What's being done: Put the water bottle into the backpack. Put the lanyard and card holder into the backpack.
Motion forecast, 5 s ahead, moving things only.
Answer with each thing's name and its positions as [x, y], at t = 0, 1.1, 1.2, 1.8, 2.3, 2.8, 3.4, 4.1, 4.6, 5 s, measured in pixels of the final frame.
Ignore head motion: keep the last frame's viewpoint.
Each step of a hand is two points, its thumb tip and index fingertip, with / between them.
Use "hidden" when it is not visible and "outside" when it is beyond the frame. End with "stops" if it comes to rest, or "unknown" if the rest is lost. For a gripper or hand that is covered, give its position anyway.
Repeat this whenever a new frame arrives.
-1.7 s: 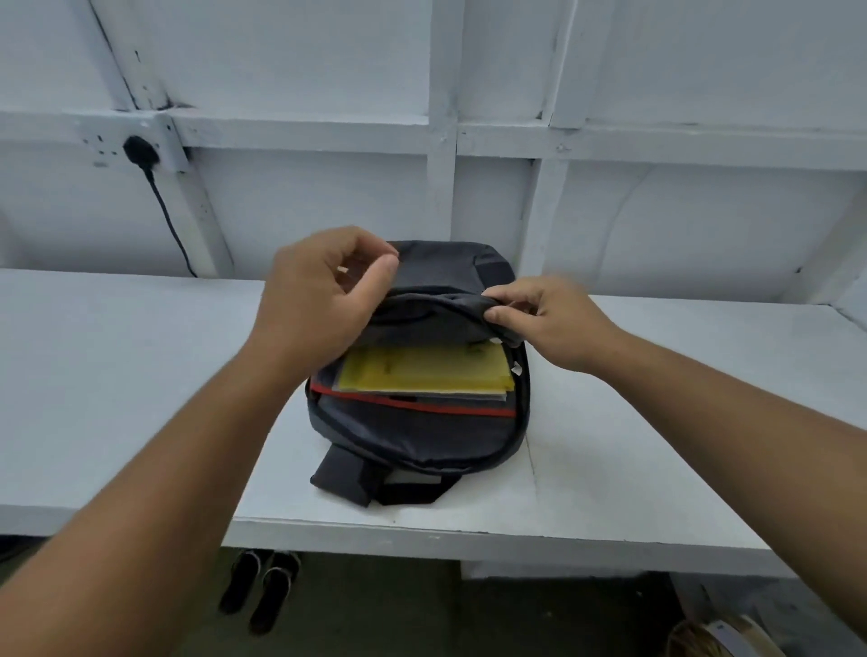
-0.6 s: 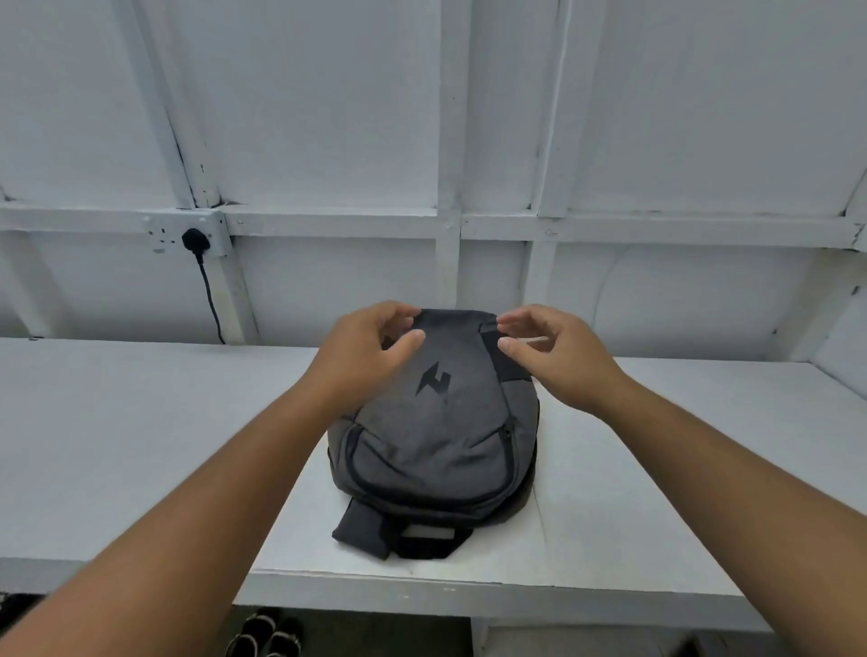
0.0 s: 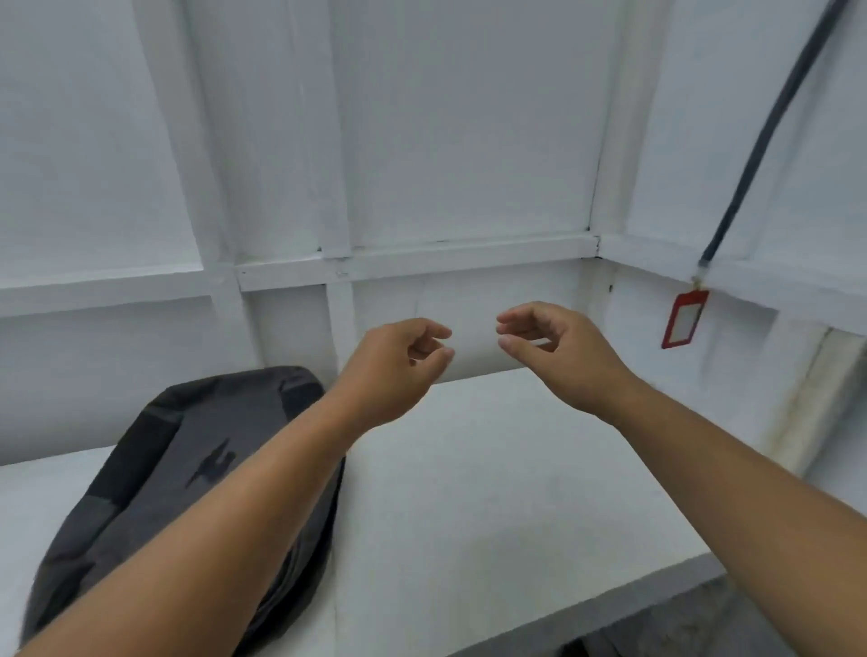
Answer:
red card holder with striped lanyard: [684, 318] [684, 318] [682, 315] [699, 299] [730, 244] [719, 264] [634, 295] [360, 412] [228, 427] [237, 374]
left hand: [447, 346]/[448, 334] [727, 232]/[729, 231] [729, 209]/[728, 206] [741, 185]/[752, 191] [766, 100]/[777, 106] [761, 95]/[776, 96] [658, 122]/[665, 130] [290, 194]/[302, 198] [139, 271]/[150, 274] [196, 341]/[196, 365]
right hand: [502, 338]/[497, 325] [780, 167]/[783, 163] [788, 120]/[802, 120] [785, 67]/[786, 81] outside outside [694, 71]/[671, 95] [320, 322]/[315, 354] [133, 389]/[151, 371] [146, 321]/[144, 313]

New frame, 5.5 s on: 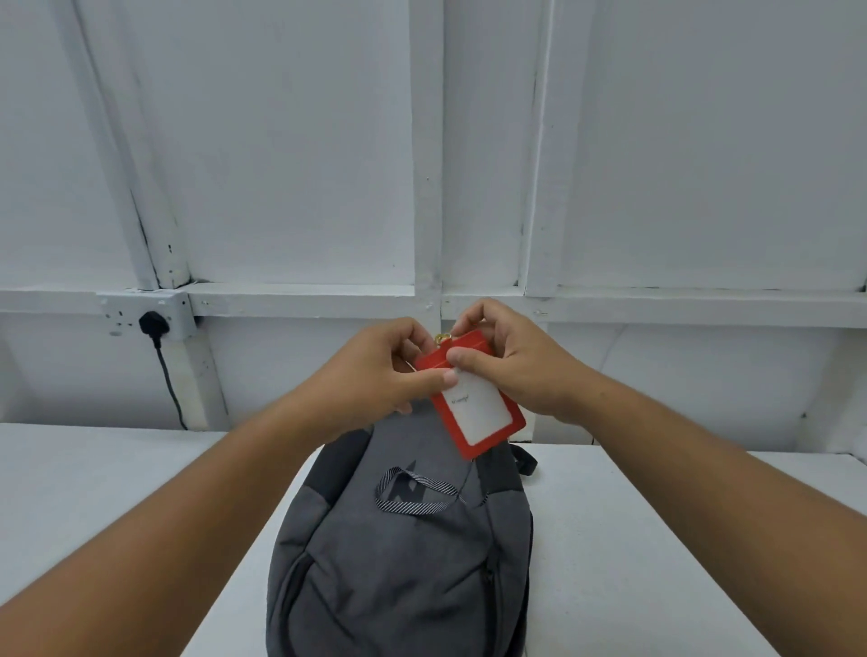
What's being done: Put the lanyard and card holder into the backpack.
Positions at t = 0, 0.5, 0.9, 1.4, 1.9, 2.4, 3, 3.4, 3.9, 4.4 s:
red card holder with striped lanyard: [470, 396] [460, 335] [421, 320] [413, 399] [380, 349] [369, 380] [373, 367] [382, 383] [396, 438] [381, 460]
left hand: [460, 375]/[437, 362] [429, 338]/[429, 327] [395, 329]/[393, 322] [383, 398]/[389, 382] [346, 357]/[355, 348] [350, 386]/[353, 370] [339, 379]/[347, 366] [348, 396]/[347, 380] [355, 477]/[372, 448] [362, 461]/[363, 457]
right hand: [446, 346]/[455, 332] [492, 325]/[444, 342] [431, 393]/[423, 414] [458, 246]/[410, 271] [417, 390]/[422, 395] [374, 405]/[395, 424] [371, 400]/[361, 398] [380, 410]/[368, 403] [371, 431]/[360, 431] [367, 471]/[383, 439]

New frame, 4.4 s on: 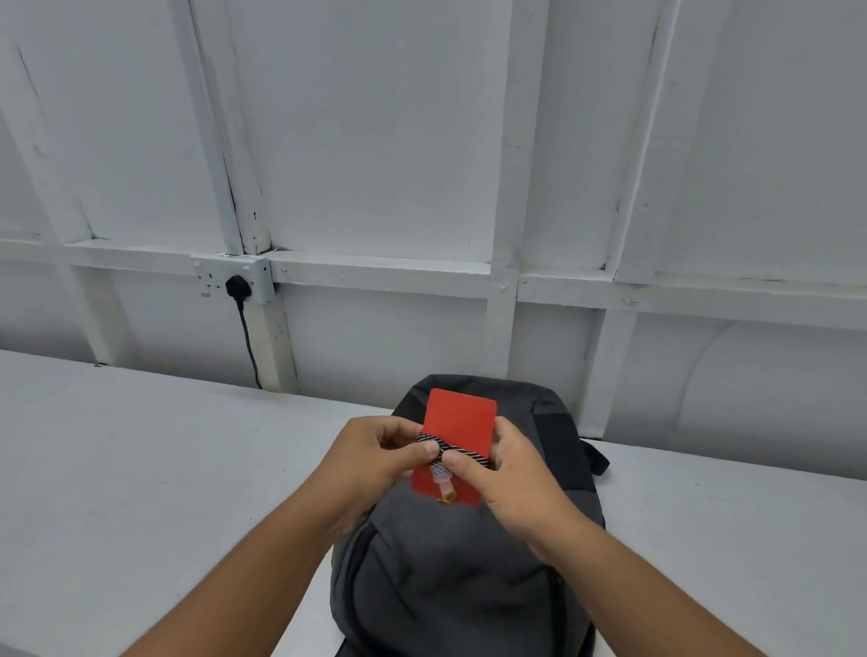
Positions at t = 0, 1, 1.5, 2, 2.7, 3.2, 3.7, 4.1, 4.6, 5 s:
dark grey backpack: [461, 542] [458, 548] [461, 512] [461, 525] [469, 536] [473, 548] [473, 548] [473, 548] [473, 548] hidden
red card holder with striped lanyard: [455, 444] [398, 451] [467, 502] hidden hidden hidden hidden hidden hidden hidden
left hand: [436, 443]/[437, 439] [365, 471]/[362, 453] [442, 533]/[451, 512] [513, 522]/[498, 481] [441, 633]/[448, 568] [456, 523]/[447, 468] [497, 513]/[485, 476] [559, 469]/[554, 433] [836, 536]/[848, 494] unknown
right hand: [441, 454]/[457, 423] [459, 495]/[456, 507] [472, 374]/[467, 391] [474, 399]/[469, 411] outside/[463, 651] [499, 536]/[492, 499] [521, 525]/[508, 482] [571, 482]/[566, 442] [856, 547]/outside unknown

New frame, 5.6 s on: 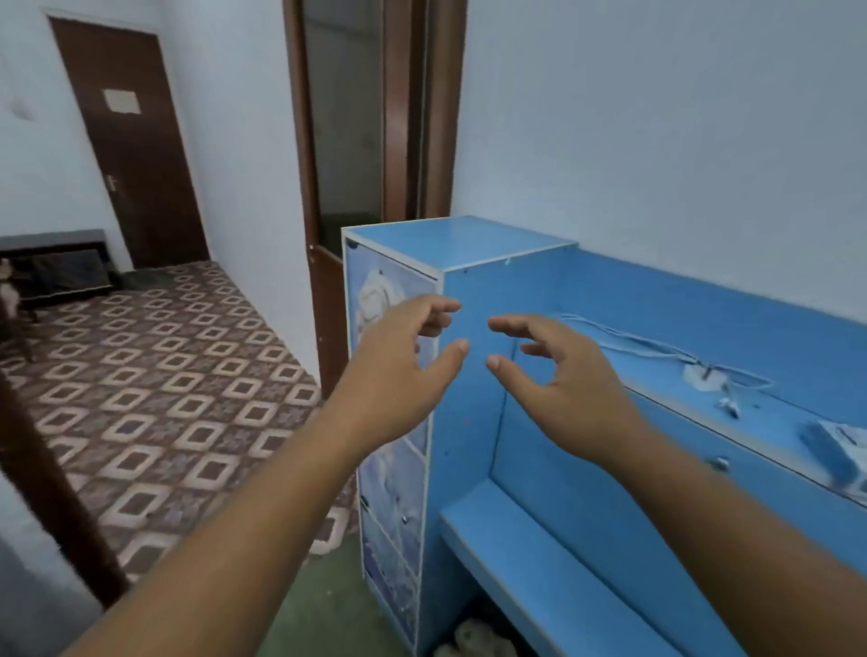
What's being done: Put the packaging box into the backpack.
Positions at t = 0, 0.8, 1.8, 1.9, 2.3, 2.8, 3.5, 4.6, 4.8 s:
light blue and white packaging box: [840, 454] [840, 454] outside outside outside outside outside hidden hidden
white charging cable: [650, 351] [650, 351] [624, 333] [622, 333] [620, 335] [695, 304] [684, 338] hidden hidden
white charger plug: [704, 377] [704, 377] [708, 383] [707, 382] [707, 381] [728, 303] [718, 325] hidden hidden
left hand: [462, 341]/[460, 305] [702, 381]/[710, 357] [730, 391]/[715, 378] [726, 387]/[711, 377] [728, 384]/[710, 373] [754, 275]/[740, 300] [746, 291]/[752, 325] unknown
right hand: [491, 359]/[488, 324] [860, 450]/outside [811, 462]/[851, 412] [811, 463]/[851, 413] [808, 464]/[851, 420] outside outside unknown

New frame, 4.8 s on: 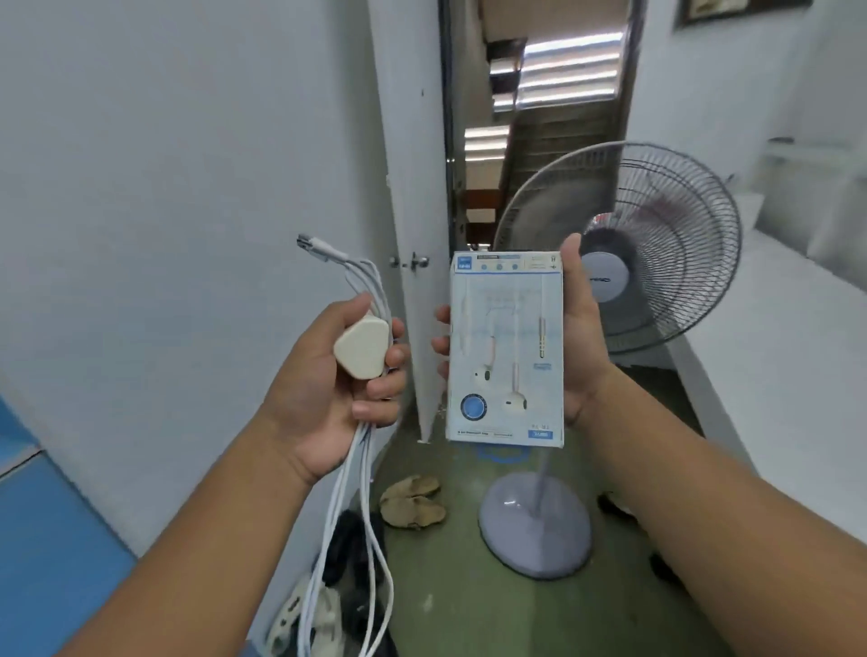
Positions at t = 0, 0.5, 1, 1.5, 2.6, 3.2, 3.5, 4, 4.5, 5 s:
light blue and white packaging box: [505, 350] outside hidden hidden hidden hidden hidden hidden hidden hidden
white charging cable: [358, 450] [713, 398] hidden hidden outside outside outside stops
white charger plug: [363, 347] [743, 351] hidden hidden hidden hidden outside stops
left hand: [375, 303]/[399, 335] [791, 314]/[800, 361] unknown
right hand: [568, 240]/[444, 279] outside unknown

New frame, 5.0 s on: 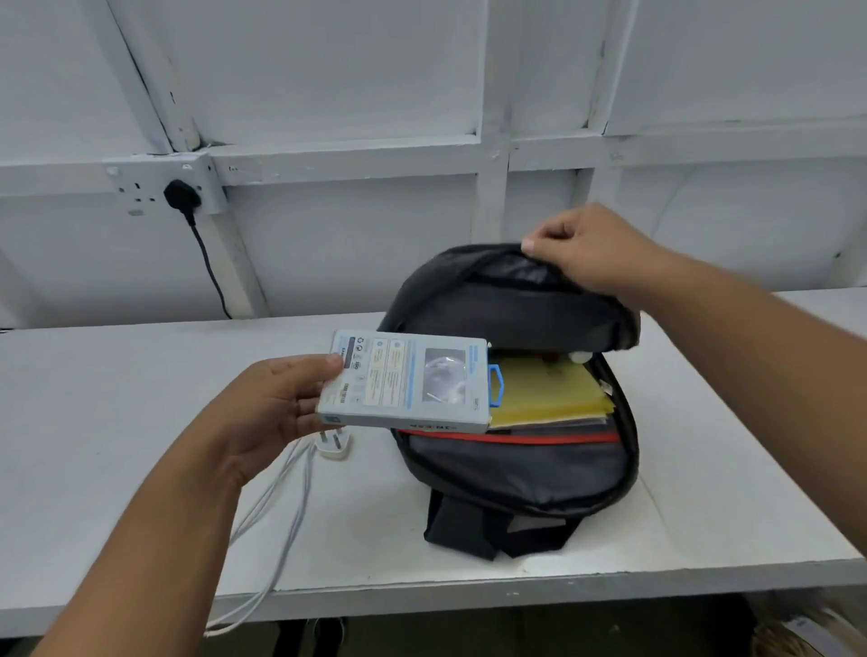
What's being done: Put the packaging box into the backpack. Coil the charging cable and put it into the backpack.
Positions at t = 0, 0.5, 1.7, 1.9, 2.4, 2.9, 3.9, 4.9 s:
dark grey backpack: [512, 386] [508, 362] [498, 376] [497, 378] [494, 387] [503, 385] stops
light blue and white packaging box: [406, 382] [458, 371] [515, 362] [524, 359] hidden hidden hidden hidden
white charging cable: [274, 522] [274, 522] [274, 522] [274, 522] [274, 522] [274, 522] [269, 523] [223, 396]
left hand: [344, 359]/[358, 367] [458, 386]/[463, 349] [503, 372]/[519, 354] [504, 362]/[524, 341] [478, 360]/[476, 335] [482, 477]/[480, 444] [357, 413]/[367, 412] [263, 278]/[294, 301]
right hand: [520, 246]/[520, 260] [517, 196]/[518, 215] [519, 230]/[512, 243] [521, 241]/[513, 252] [527, 373]/[519, 375] [509, 488]/[508, 485] [494, 473]/[490, 478] [292, 312]/[273, 307]

